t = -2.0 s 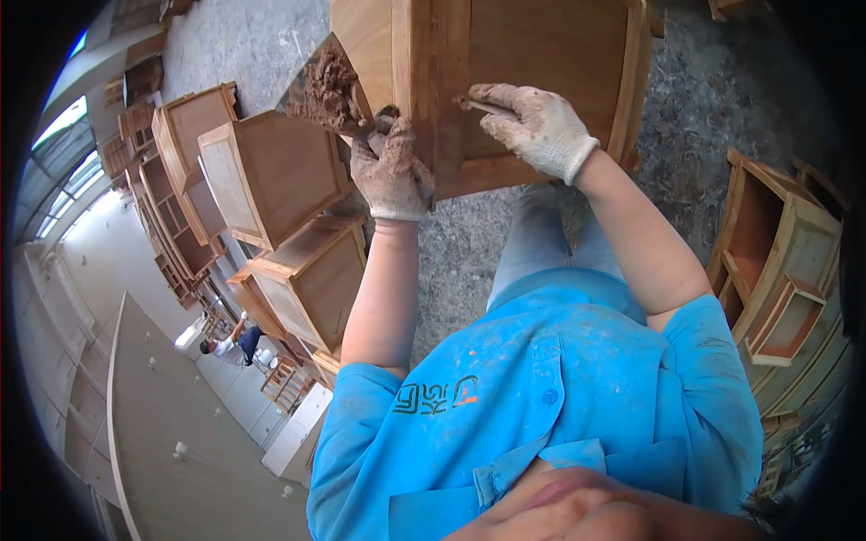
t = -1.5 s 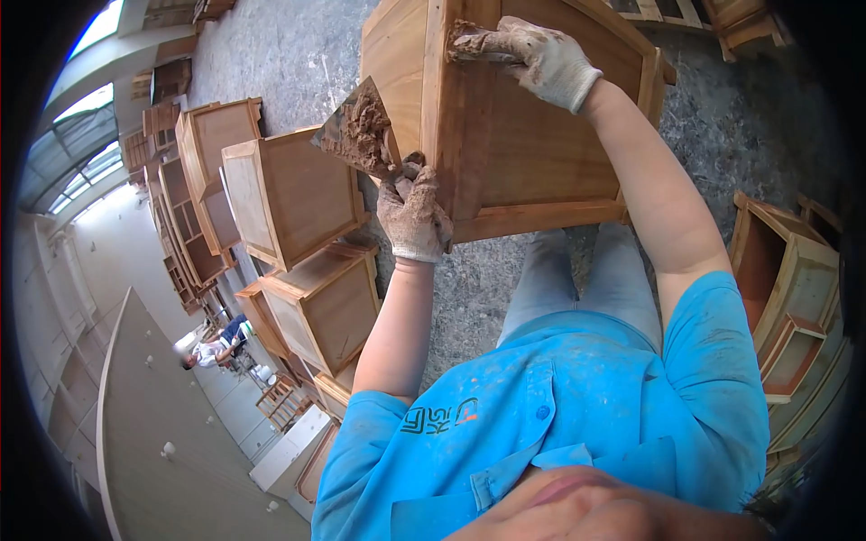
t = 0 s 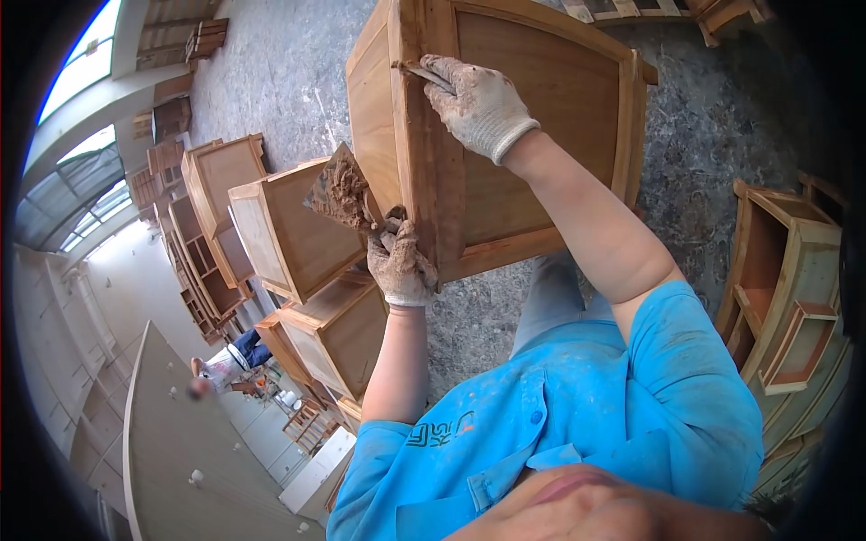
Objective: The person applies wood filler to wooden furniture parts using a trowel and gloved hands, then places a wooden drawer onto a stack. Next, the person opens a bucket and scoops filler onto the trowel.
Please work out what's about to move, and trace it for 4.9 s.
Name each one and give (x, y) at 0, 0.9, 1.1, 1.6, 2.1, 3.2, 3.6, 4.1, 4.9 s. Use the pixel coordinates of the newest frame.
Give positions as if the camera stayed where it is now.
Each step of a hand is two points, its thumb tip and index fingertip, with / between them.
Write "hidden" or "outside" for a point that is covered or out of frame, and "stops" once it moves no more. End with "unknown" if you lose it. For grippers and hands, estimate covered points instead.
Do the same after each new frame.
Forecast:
wooden cabinet: (501, 142) (504, 138) (503, 140) (530, 133) (514, 134) (474, 146) (482, 140) (474, 144) (483, 171)
wide trowel loaded with filler: (344, 193) (343, 192) (342, 192) (362, 191) (350, 198) (340, 241) (344, 243) hidden hidden
small putty knife: (424, 73) (422, 88) (409, 59) (522, 179) (568, 120) (619, 82) (615, 80) (636, 180) (619, 210)
left hand: (406, 230)/(394, 215) (405, 230)/(392, 211) (404, 231)/(391, 212) (425, 226)/(415, 207) (396, 229)/(399, 227) (347, 249)/(349, 235) (349, 245)/(352, 230) (345, 246)/(349, 231) (361, 241)/(372, 223)
right hand: (435, 83)/(425, 59) (441, 93)/(425, 78) (428, 79)/(417, 59) (541, 201)/(519, 180) (584, 151)/(570, 125) (624, 95)/(620, 82) (622, 89)/(617, 76) (642, 195)/(639, 178) (622, 220)/(619, 204)

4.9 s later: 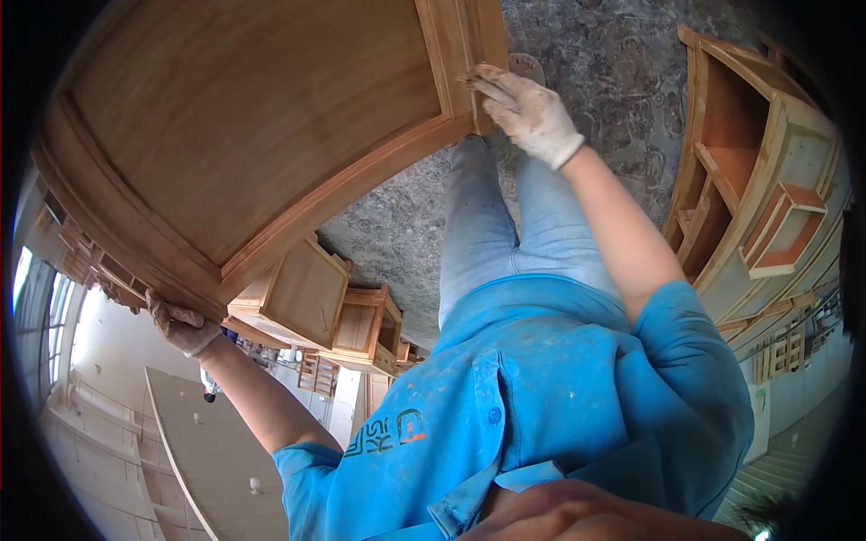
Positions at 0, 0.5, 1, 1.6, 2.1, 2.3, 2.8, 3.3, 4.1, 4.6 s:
wooden cabinet: (257, 122) (257, 125) (260, 122) (257, 122) (238, 156) (228, 174) (255, 119) (256, 127) (250, 128) (251, 118)
small putty knife: (482, 87) (462, 78) (454, 72) (480, 67) (444, 61) (443, 62) (493, 86) (475, 62) (517, 114) (508, 126)
left hand: (157, 312)/(153, 288) (157, 309)/(153, 287) (156, 304)/(153, 283) (150, 305)/(146, 285) (180, 309)/(160, 295) (187, 306)/(161, 297) (162, 311)/(148, 290) (159, 308)/(149, 288) stops
right hand: (491, 102)/(480, 77) (467, 89)/(458, 64) (463, 88)/(455, 68) (484, 77)/(492, 72) (447, 71)/(461, 86) (434, 71)/(441, 77) (500, 97)/(492, 78) (492, 81)/(484, 60) (510, 143)/(507, 123) (513, 142)/(508, 122)

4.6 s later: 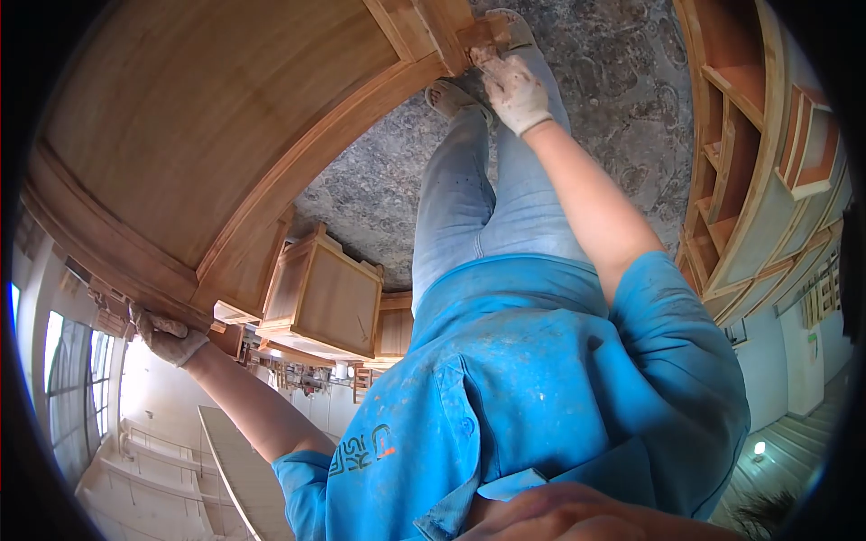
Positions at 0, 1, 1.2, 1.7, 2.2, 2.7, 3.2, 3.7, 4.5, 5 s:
wooden cabinet: (203, 115) (212, 114) (211, 118) (214, 121) (219, 123) (199, 221) (163, 252) (118, 256) (166, 150) (235, 98)
wide trowel loaded with filler: hidden hidden hidden hidden (113, 319) (116, 330) (114, 327) (108, 331) (159, 238) (163, 193)
small putty knife: (483, 58) (505, 41) (489, 39) (489, 30) (513, 49) (337, 167) (233, 251) (199, 257) (424, 19) (658, 32)
left hand: (136, 315)/(128, 294) (136, 313)/(137, 296) (137, 317)/(139, 298) (153, 319)/(136, 307) (146, 317)/(135, 302) (142, 330)/(132, 309) (144, 323)/(135, 308) (142, 328)/(130, 316) (184, 228)/(179, 225) (192, 189)/(194, 185)
right hand: (494, 74)/(482, 54) (514, 58)/(500, 34) (521, 47)/(499, 30) (498, 56)/(474, 52) (519, 72)/(508, 47) (364, 182)/(330, 164) (262, 261)/(228, 252) (225, 267)/(188, 254) (413, 99)/(395, 73) (640, 64)/(607, 21)

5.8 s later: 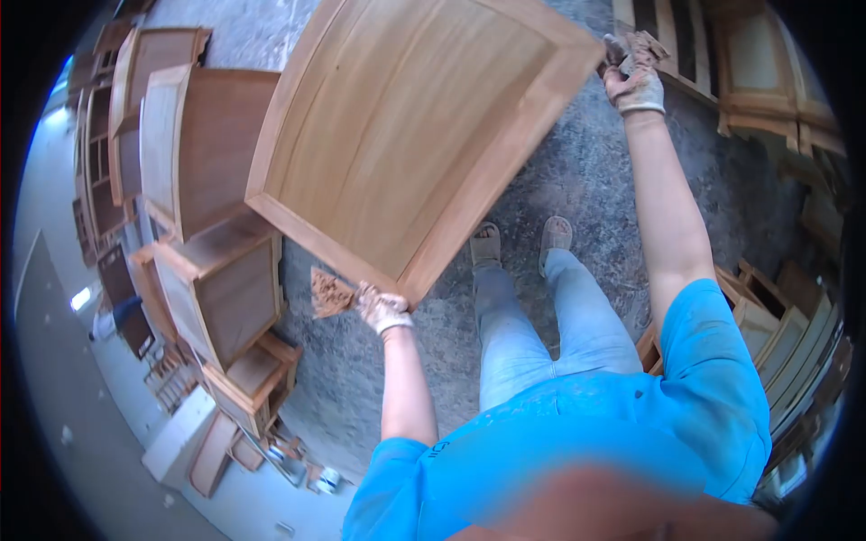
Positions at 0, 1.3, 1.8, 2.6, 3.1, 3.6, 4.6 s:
wooden cabinet: (413, 135) (372, 169) (423, 160) (426, 100) (428, 95) (355, 122) (390, 104)
wide trowel loaded with filler: (333, 292) (254, 238) (313, 276) (190, 150) (187, 119) (174, 79) (225, 97)
small putty knife: (644, 49) (519, 258) (668, 270) (729, 179) (581, 208) (512, 239) (457, 279)
left hand: (386, 286)/(383, 284) (289, 247)/(288, 247) (347, 278)/(347, 274) (237, 148)/(244, 142) (219, 103)/(225, 106) (203, 57)/(208, 53) (243, 135)/(252, 128)
right hand: (637, 42)/(623, 27) (505, 262)/(506, 244) (638, 279)/(643, 245) (705, 210)/(715, 179) (577, 229)/(570, 210) (495, 256)/(500, 237) (431, 262)/(431, 248)

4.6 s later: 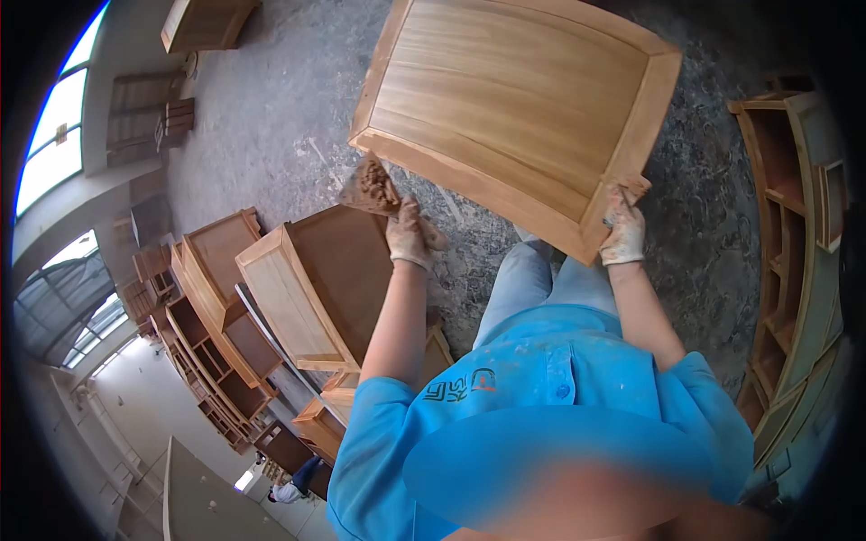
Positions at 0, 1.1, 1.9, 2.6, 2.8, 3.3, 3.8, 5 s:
wooden cabinet: (514, 115) (638, 136) (597, 169) (583, 164) (570, 136) (541, 94) (531, 89) (579, 242)
wide trowel loaded with filler: (372, 188) (440, 146) (461, 144) (466, 136) (436, 123) hidden hidden (443, 172)
small putty knife: (632, 189) (757, 198) (645, 288) (625, 299) (651, 265) (670, 238) (667, 245) (671, 311)
left hand: (408, 207)/(410, 200) (463, 186)/(468, 181) (459, 151)/(471, 145) (459, 141)/(460, 160) (433, 134)/(438, 132) (391, 129)/(392, 120) (370, 126)/(369, 115) (463, 181)/(465, 178)
right hand: (611, 191)/(603, 185) (751, 198)/(741, 192) (641, 295)/(647, 284) (617, 303)/(630, 296) (644, 268)/(655, 263) (661, 248)/(669, 243) (663, 253)/(670, 246) (663, 308)/(663, 302)

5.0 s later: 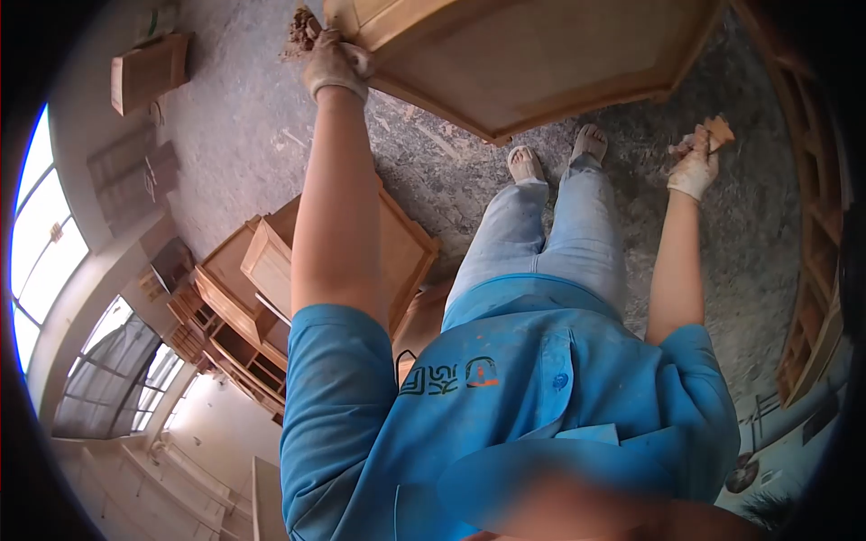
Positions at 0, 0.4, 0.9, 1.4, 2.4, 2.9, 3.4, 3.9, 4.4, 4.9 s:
wooden cabinet: (528, 54) outside outside outside (376, 62) (413, 83) (415, 101) (428, 112) (529, 240) (602, 348)
wide trowel loaded with filler: (303, 35) (318, 64) (336, 103) (473, 177) (516, 133) (588, 152) (548, 141) (552, 132) (665, 267) (655, 335)
small putty knife: (712, 134) hidden hidden outside outside (437, 23) (332, 61) (330, 60) (413, 168) (557, 305)
left hand: (333, 35)/(334, 32) (360, 70)/(362, 70) (381, 84)/(388, 85) (497, 168)/(502, 172) (535, 97)/(528, 105) (593, 114)/(592, 124) (536, 97)/(542, 106) (541, 101)/(547, 106) (632, 238)/(634, 241) (634, 318)/(638, 315)

